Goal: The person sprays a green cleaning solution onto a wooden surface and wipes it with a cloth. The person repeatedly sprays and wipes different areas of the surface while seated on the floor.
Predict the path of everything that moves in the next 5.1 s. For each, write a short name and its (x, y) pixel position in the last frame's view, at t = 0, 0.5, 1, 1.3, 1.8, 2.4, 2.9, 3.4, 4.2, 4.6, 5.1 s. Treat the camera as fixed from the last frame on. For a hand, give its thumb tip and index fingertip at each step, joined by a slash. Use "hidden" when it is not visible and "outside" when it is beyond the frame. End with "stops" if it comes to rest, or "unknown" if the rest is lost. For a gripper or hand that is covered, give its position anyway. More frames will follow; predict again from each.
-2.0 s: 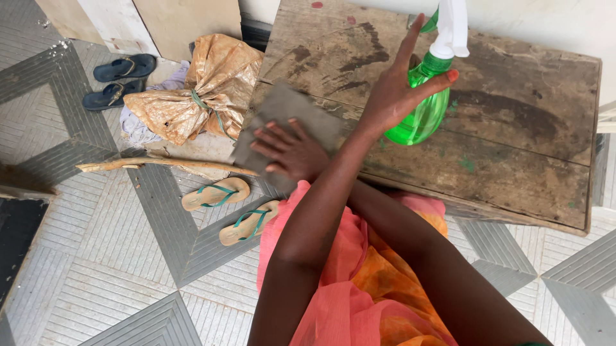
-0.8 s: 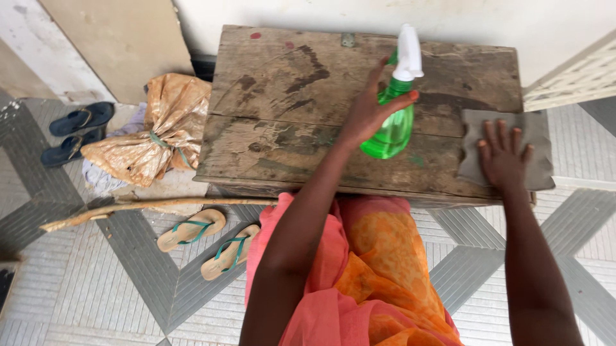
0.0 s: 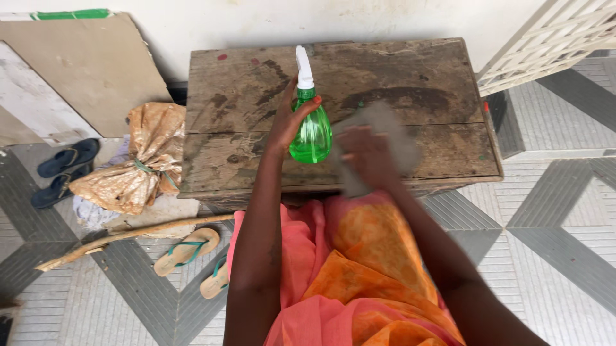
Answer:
green spray bottle with white trigger: (308, 111) (327, 108) (330, 105) (332, 103) (324, 102) (318, 102) (326, 102) (335, 98) (333, 103) (327, 102) (328, 103)
grey cloth: (373, 146) (435, 115) (303, 94) (437, 87) (408, 159) (404, 156) (400, 125) (336, 92) (456, 118) (296, 147) (477, 145)
left hand: (319, 101)/(296, 76) (339, 98)/(309, 68) (345, 97)/(317, 63) (346, 97)/(319, 63) (336, 95)/(309, 62) (328, 89)/(300, 61) (338, 92)/(311, 58) (348, 90)/(321, 56) (347, 94)/(320, 59) (340, 92)/(311, 60) (340, 95)/(313, 59)
right hand: (349, 159)/(348, 143) (406, 111)/(420, 94) (296, 103)/(292, 82) (409, 82)/(419, 63) (379, 161)/(388, 137) (377, 164)/(380, 141) (369, 123)/(388, 103) (298, 112)/(296, 94) (437, 100)/(465, 88) (280, 164)/(282, 134) (442, 138)/(453, 117)

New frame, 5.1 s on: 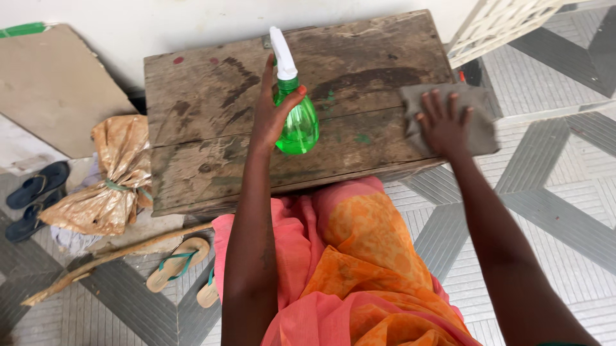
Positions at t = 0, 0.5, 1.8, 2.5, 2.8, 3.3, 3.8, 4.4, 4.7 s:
green spray bottle with white trigger: (293, 100) (292, 95) (285, 89) (277, 86) (282, 89) (278, 101) (291, 108) (307, 106) (306, 106)
grey cloth: (449, 120) (243, 145) (243, 77) (194, 176) (234, 94) (441, 112) (281, 181) (446, 134) (313, 136)
left hand: (303, 91)/(270, 55) (304, 89)/(265, 51) (301, 83)/(253, 41) (291, 81)/(239, 38) (297, 83)/(240, 41) (291, 92)/(244, 57) (301, 96)/(266, 63) (319, 98)/(288, 60) (320, 96)/(288, 58)
right hand: (415, 117)/(422, 94) (246, 158)/(233, 139) (227, 86)/(220, 65) (179, 205)/(154, 189) (224, 111)/(215, 88) (414, 100)/(432, 81) (267, 208)/(256, 183) (424, 121)/(443, 103) (291, 143)/(293, 117)

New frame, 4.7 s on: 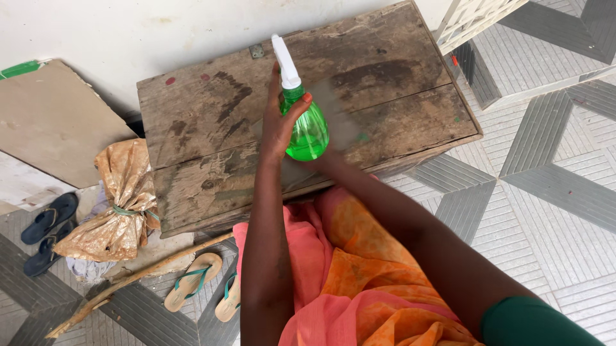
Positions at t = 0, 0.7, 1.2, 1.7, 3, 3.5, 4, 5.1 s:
green spray bottle with white trigger: (299, 108) (309, 104) (315, 94) (314, 95) (287, 109) (284, 107) (285, 109) (282, 100)
grey cloth: (310, 135) (413, 54) (293, 58) (411, 30) (391, 105) (342, 84) (322, 82) (250, 67)
left hand: (311, 97)/(275, 64) (320, 97)/(288, 59) (326, 87)/(296, 49) (326, 87)/(295, 49) (297, 99)/(260, 65) (296, 100)/(259, 64) (298, 103)/(261, 65) (298, 99)/(250, 57)
right hand: (290, 145)/(288, 119) (384, 46)/(400, 27) (275, 72)/(272, 45) (403, 25)/(419, 5) (369, 114)/(368, 94) (316, 91)/(323, 67) (302, 102)/(298, 76) (231, 74)/(228, 54)

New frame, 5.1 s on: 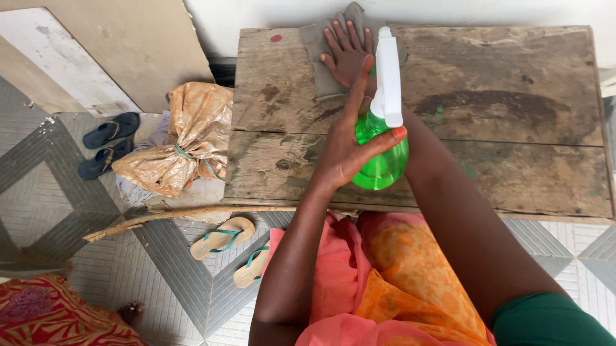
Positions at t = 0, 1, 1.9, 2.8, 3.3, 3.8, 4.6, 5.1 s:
green spray bottle with white trigger: (382, 125) (390, 132) (400, 133) (421, 125) (419, 130) (407, 139) (394, 133) (390, 135)
grey cloth: (345, 54) (557, 188) (481, 125) (546, 53) (583, 77) (579, 165) (366, 199) (567, 128)
left hand: (405, 132)/(363, 58) (411, 128)/(366, 65) (420, 124)/(381, 66) (445, 121)/(409, 62) (443, 123)/(408, 65) (433, 131)/(399, 71) (416, 125)/(376, 66) (412, 133)/(372, 69)
right hand: (321, 56)/(325, 31) (499, 171)/(515, 143) (434, 120)/(446, 91) (492, 43)/(512, 14) (576, 61)/(607, 46) (576, 148)/(590, 146) (320, 226)/(317, 198) (522, 112)/(536, 84)

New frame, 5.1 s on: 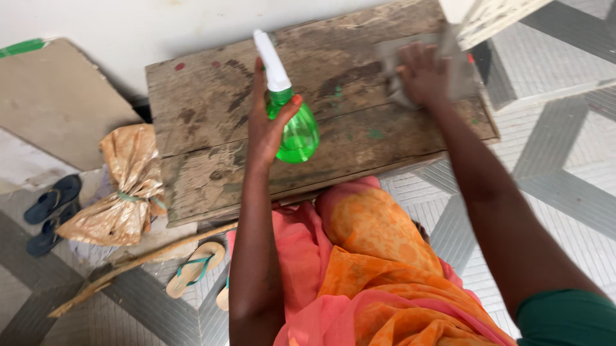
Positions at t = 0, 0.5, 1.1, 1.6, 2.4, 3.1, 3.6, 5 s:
green spray bottle with white trigger: (288, 108) (288, 107) (287, 100) (287, 95) (272, 105) (279, 100) (365, 109) (367, 127)
grey cloth: (425, 69) (256, 96) (255, 65) (185, 153) (464, 87) (258, 172) (258, 172) (254, 167)
left hand: (301, 100)/(256, 60) (303, 100)/(251, 56) (302, 98)/(250, 49) (304, 94)/(249, 48) (281, 94)/(229, 64) (288, 87)/(232, 58) (353, 101)/(324, 61) (279, 155)/(261, 135)
right hand: (401, 68)/(404, 44) (269, 100)/(246, 87) (238, 76)/(233, 51) (158, 174)/(144, 165) (448, 78)/(462, 55) (323, 100)/(312, 79) (355, 122)/(361, 80) (354, 124)/(350, 108)

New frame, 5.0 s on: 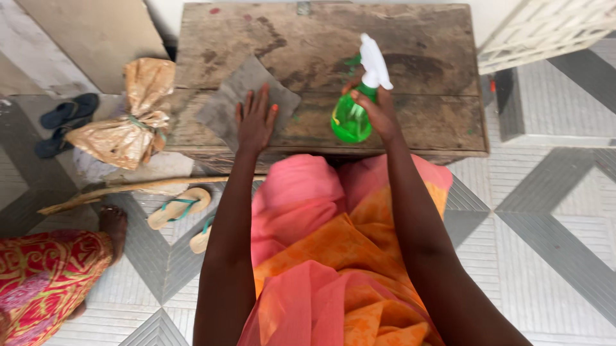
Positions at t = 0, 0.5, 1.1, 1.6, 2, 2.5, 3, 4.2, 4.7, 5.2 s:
green spray bottle with white trigger: (361, 98) (368, 96) (369, 90) (376, 87) (374, 84) (372, 89) (376, 87) (400, 85) (396, 86) (392, 85)
grey cloth: (247, 104) (280, 84) (205, 86) (279, 82) (273, 39) (235, 24) (301, 70) (356, 102) (345, 56) (284, 38)
left hand: (277, 106)/(266, 83) (308, 102)/(305, 77) (235, 88)/(216, 70) (303, 114)/(303, 86) (305, 58)/(291, 34) (263, 29)/(249, 7) (326, 98)/(323, 70) (377, 139)/(387, 116) (366, 89)/(373, 62) (314, 55)/(308, 31)
right hand: (350, 91)/(351, 75) (360, 94)/(360, 63) (360, 85)/(367, 55) (367, 86)/(377, 51) (365, 83)/(374, 46) (361, 92)/(362, 62) (365, 88)/(374, 55) (393, 83)/(401, 57) (385, 86)/(393, 58) (382, 87)/(383, 69)

